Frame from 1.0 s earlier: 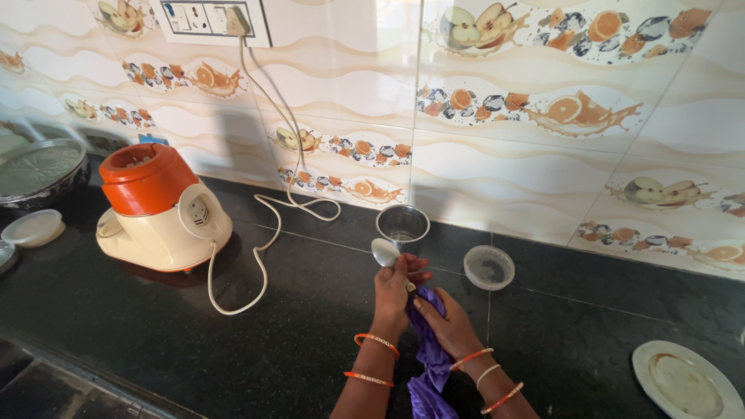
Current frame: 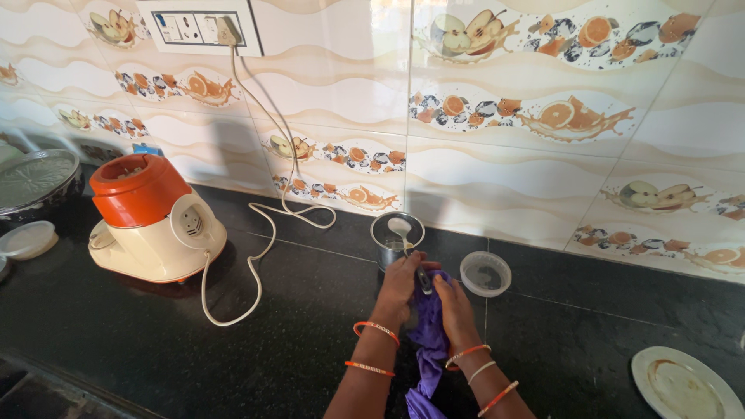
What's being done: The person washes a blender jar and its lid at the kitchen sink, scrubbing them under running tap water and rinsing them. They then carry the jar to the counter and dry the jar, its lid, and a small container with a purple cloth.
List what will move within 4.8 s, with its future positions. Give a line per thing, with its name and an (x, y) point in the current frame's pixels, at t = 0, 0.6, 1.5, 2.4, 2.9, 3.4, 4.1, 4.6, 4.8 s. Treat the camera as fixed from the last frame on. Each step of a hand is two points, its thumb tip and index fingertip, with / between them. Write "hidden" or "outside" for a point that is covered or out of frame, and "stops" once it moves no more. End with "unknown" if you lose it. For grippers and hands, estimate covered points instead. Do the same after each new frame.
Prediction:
purple cloth: (427, 343) (469, 356) (478, 341) (452, 354) (430, 355) (429, 364) (436, 372) (436, 363) (434, 360)
small translucent plastic container: (485, 274) (487, 271) (456, 268) (389, 315) (393, 313) (395, 313) (400, 314) (369, 303) (385, 309)
left hand: (415, 252)/(426, 256) (404, 236)/(417, 250) (391, 249)/(423, 260) (361, 304)/(382, 296) (365, 302)/(392, 298) (368, 302)/(396, 299) (372, 307)/(400, 292) (340, 300)/(360, 285) (355, 299)/(378, 287)
right hand: (441, 279)/(430, 278) (470, 302)/(481, 275) (466, 288)/(474, 271) (452, 313)/(449, 293) (389, 328)/(384, 310) (397, 335)/(388, 316) (404, 335)/(408, 341) (458, 296)/(462, 292) (441, 288)/(444, 293)

